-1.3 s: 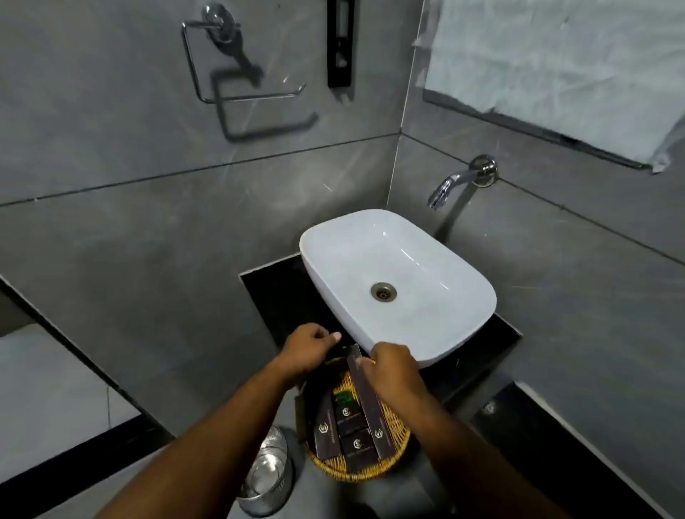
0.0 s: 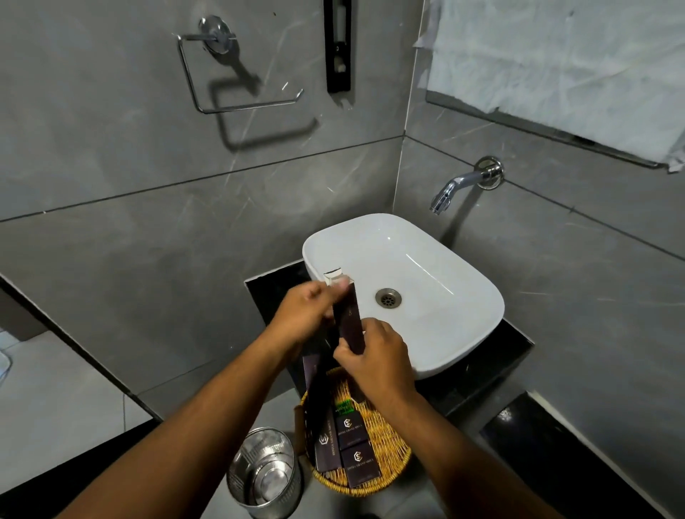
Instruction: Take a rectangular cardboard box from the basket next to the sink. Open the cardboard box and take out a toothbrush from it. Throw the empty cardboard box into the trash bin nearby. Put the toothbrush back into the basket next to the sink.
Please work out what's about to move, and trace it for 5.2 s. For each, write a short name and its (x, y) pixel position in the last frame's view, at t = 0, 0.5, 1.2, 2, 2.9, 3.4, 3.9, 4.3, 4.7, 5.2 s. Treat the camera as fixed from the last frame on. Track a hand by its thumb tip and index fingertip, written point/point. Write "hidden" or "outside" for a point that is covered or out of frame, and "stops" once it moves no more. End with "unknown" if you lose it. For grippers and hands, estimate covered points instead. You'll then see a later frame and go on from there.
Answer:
long dark brown cardboard box: (348, 319) (317, 354) (329, 314) (277, 269) (273, 285) (301, 304) (235, 402) (239, 425) (262, 472) (262, 472)
white toothbrush: hidden hidden hidden (341, 311) (385, 298) (347, 343) (353, 409) (351, 398) (353, 414) (349, 419)
small toothpaste tube with red cap: hidden hidden (356, 344) (352, 344) (423, 278) (337, 316) (338, 382) (340, 372) (338, 386) (350, 377)
left hand: (348, 280)/(349, 302) (348, 312)/(345, 326) (328, 319)/(309, 305) (319, 319)/(310, 297) (284, 287)/(280, 279) (300, 320)/(300, 298) (232, 402)/(229, 392) (235, 424)/(232, 413) (240, 439)/(218, 427) (360, 396)/(341, 398)
right hand: (340, 337)/(356, 324) (369, 290)/(363, 294) (359, 328)/(344, 327) (351, 316)/(335, 328) (425, 259)/(422, 258) (323, 282)/(318, 276) (319, 364)/(323, 362) (326, 354)/(329, 356) (323, 367)/(329, 369) (337, 357)/(343, 357)

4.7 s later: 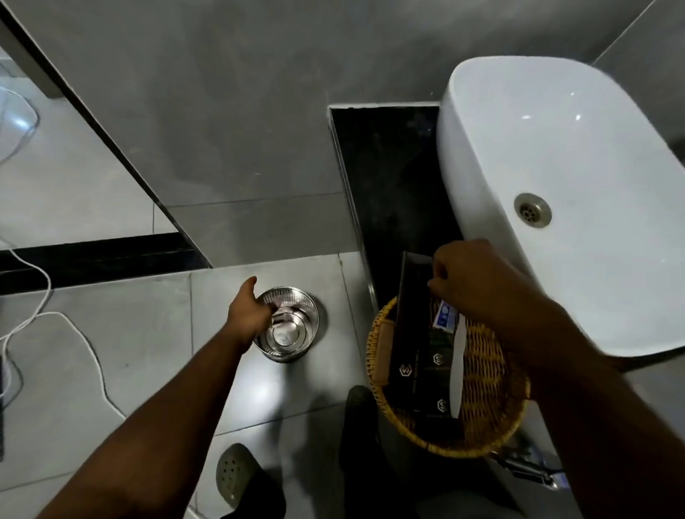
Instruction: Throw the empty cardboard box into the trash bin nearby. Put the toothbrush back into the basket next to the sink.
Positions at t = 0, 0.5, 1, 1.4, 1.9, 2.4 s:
white toothbrush: (459, 358) (498, 396) (500, 381) (478, 361) (517, 399) (506, 389)
small toothpaste tube with red cap: (446, 311) (508, 327) (571, 281) (556, 314) (542, 321) (507, 363)
left hand: (279, 305)/(255, 281) (540, 376)/(510, 368) (507, 367)/(500, 369) (482, 345)/(474, 332) (540, 348)/(529, 350) (487, 342)/(492, 352)
right hand: (431, 278)/(441, 284) (497, 287)/(509, 291) (582, 229)/(587, 238) (537, 280)/(549, 281) (533, 302)/(540, 276) (509, 365)/(508, 370)

